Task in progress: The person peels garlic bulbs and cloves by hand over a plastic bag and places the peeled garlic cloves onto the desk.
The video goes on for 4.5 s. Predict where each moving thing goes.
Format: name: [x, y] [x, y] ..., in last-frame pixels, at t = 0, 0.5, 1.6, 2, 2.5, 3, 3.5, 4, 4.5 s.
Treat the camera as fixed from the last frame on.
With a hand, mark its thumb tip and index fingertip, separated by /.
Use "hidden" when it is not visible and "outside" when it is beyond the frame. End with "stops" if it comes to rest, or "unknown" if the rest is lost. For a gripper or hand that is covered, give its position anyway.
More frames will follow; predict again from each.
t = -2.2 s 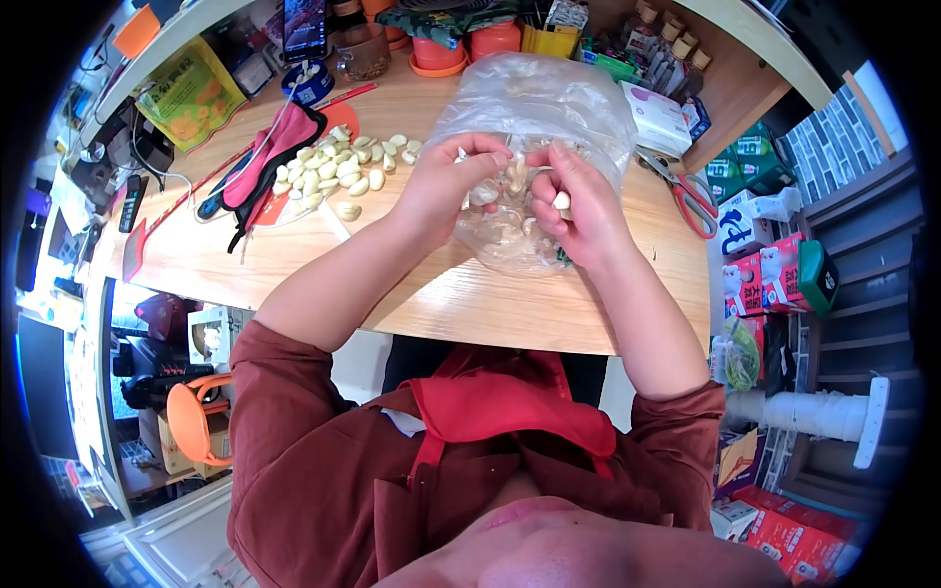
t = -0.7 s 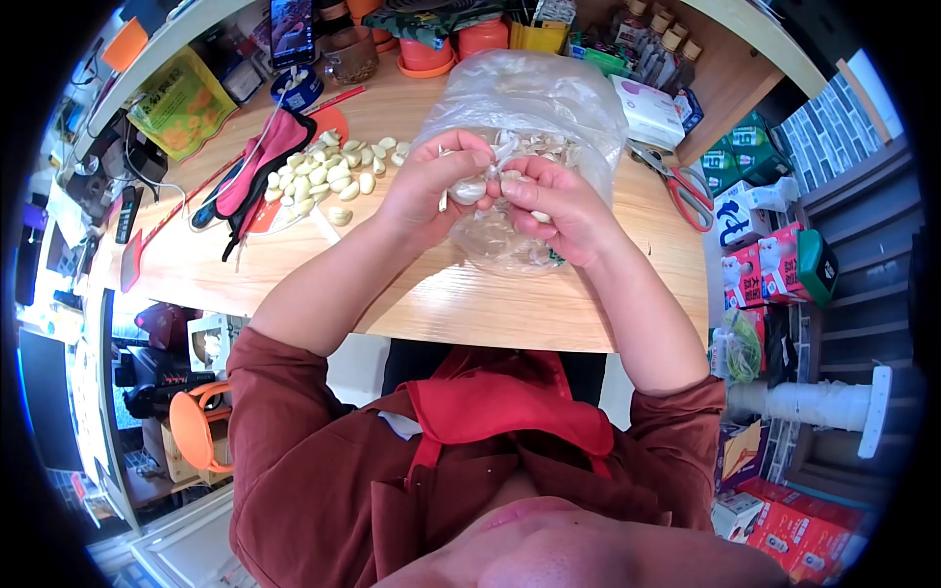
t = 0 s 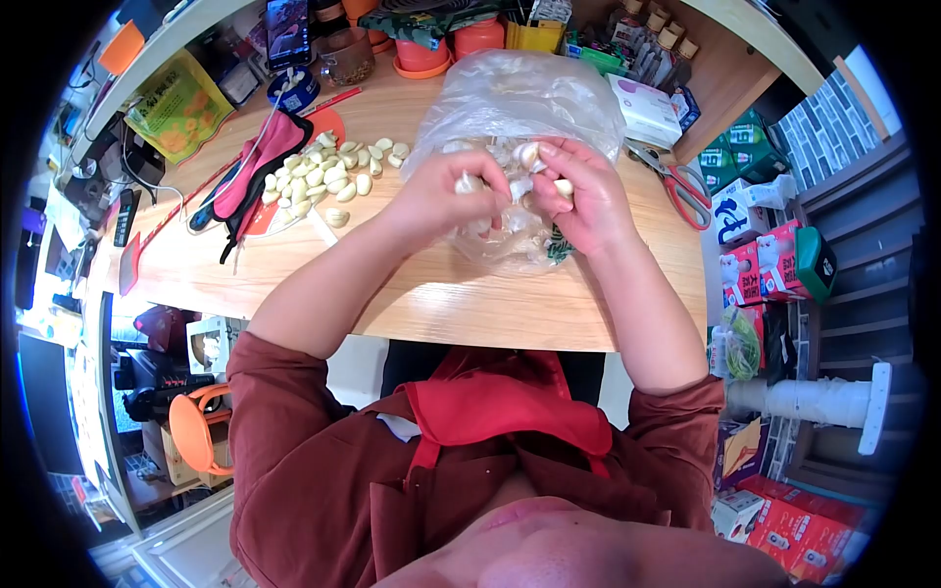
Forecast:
garlic bulb: [469, 185] hidden [495, 228] stops
garlic clove: [529, 154] [523, 159] [498, 163] [495, 164] [516, 166] [508, 173] [505, 165] [502, 181] [502, 181]
left hand: [501, 204]/[500, 198] [506, 232]/[505, 224] [494, 171]/[495, 153] [493, 174]/[490, 158] [485, 168]/[484, 159] [504, 176]/[496, 179] [493, 170]/[496, 169] [492, 184]/[491, 181] [491, 184]/[490, 178]
right hand: [545, 151]/[532, 144] [546, 155]/[530, 144] [511, 174]/[498, 160] [505, 179]/[502, 161] [506, 176]/[519, 165] [503, 184]/[514, 165] [510, 181]/[504, 153] [511, 193]/[507, 172] [511, 194]/[507, 173]

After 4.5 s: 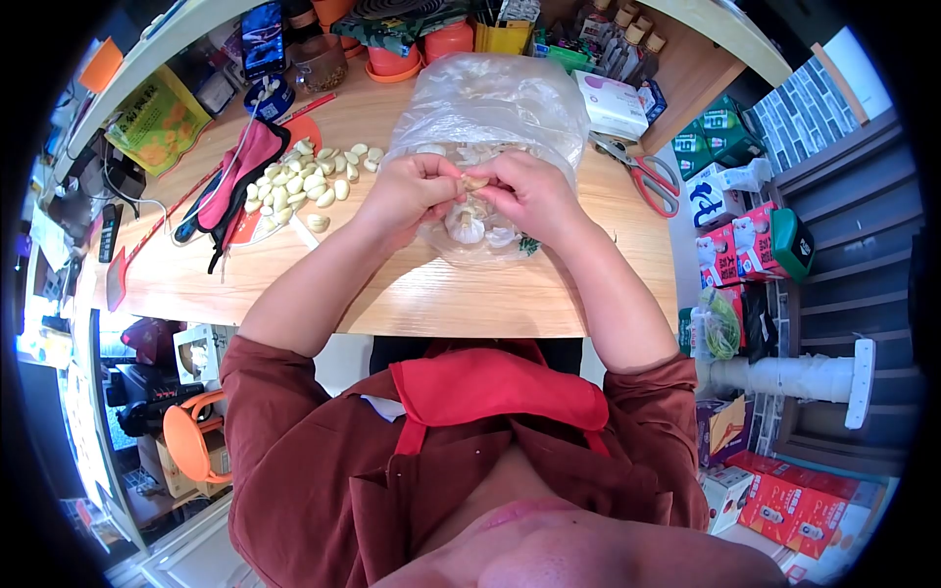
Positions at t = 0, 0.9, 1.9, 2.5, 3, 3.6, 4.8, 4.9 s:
garlic clove: [472, 182] [493, 169] [471, 176] stops

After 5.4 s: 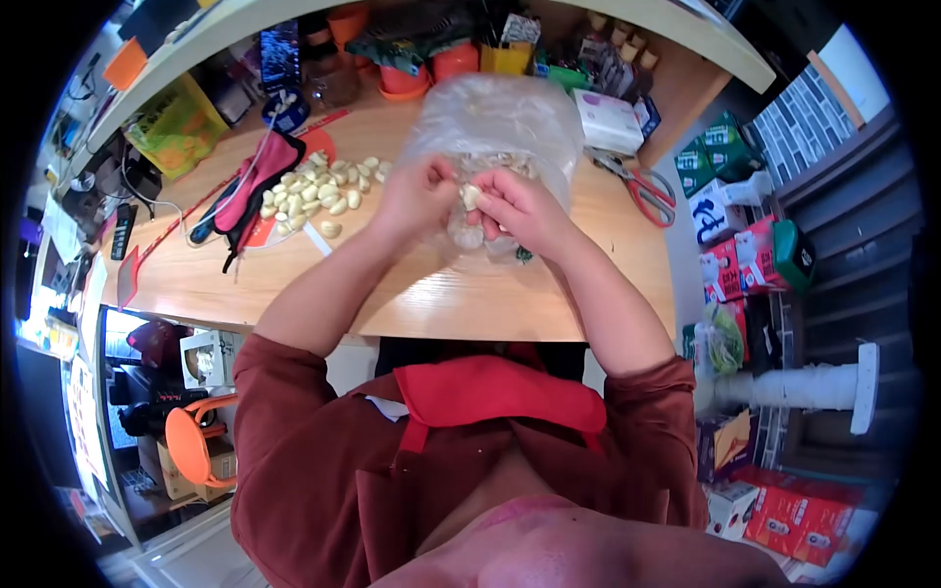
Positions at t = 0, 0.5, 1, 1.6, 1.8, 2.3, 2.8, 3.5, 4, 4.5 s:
garlic clove: [470, 196] [482, 181] [479, 188] [476, 191] [478, 192] [472, 193] [471, 188] [486, 176] [482, 185] [474, 192]
left hand: [455, 186]/[451, 183] [467, 181]/[473, 158] [472, 192]/[481, 173] [470, 190]/[474, 179] [466, 191]/[472, 181] [462, 196]/[469, 188] [466, 192]/[464, 183] [452, 174]/[454, 159] [469, 188]/[467, 176] [471, 197]/[465, 178]
right hand: [477, 196]/[471, 195] [491, 178]/[473, 175] [492, 180]/[478, 181] [484, 196]/[481, 188] [483, 199]/[479, 189] [472, 205]/[477, 193] [473, 200]/[475, 187] [484, 185]/[480, 168] [483, 195]/[481, 175] [484, 201]/[470, 185]

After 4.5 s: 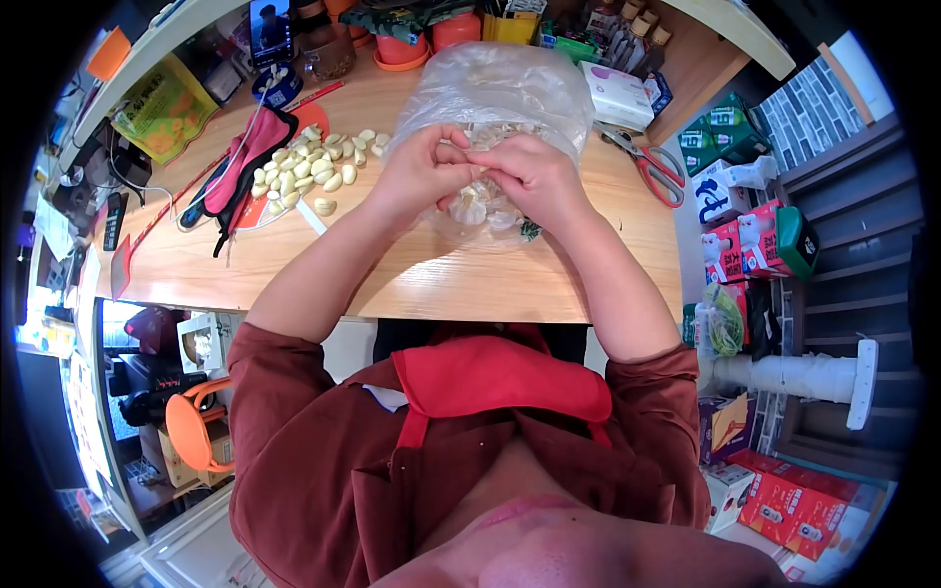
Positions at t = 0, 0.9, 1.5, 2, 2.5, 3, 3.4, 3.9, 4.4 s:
garlic clove: [478, 166] [480, 170] [496, 149] [502, 161] [485, 179] [310, 115] [325, 123] hidden hidden
peeled garlic clove: hidden hidden [532, 185] [536, 189] [507, 193] hidden hidden hidden hidden
left hand: [475, 171]/[468, 151] [464, 180]/[475, 155] [447, 164]/[458, 154] [443, 171]/[447, 162] [430, 207]/[437, 199] [436, 190]/[446, 175] [448, 190]/[449, 165] [446, 209]/[450, 172] [455, 171]/[451, 165]
right hand: [488, 175]/[474, 159] [489, 176]/[479, 163] [511, 149]/[490, 138] [514, 150]/[493, 148] [484, 145]/[473, 164] [299, 134]/[302, 128] [322, 151]/[320, 141] [303, 154]/[311, 137] [498, 191]/[484, 160]

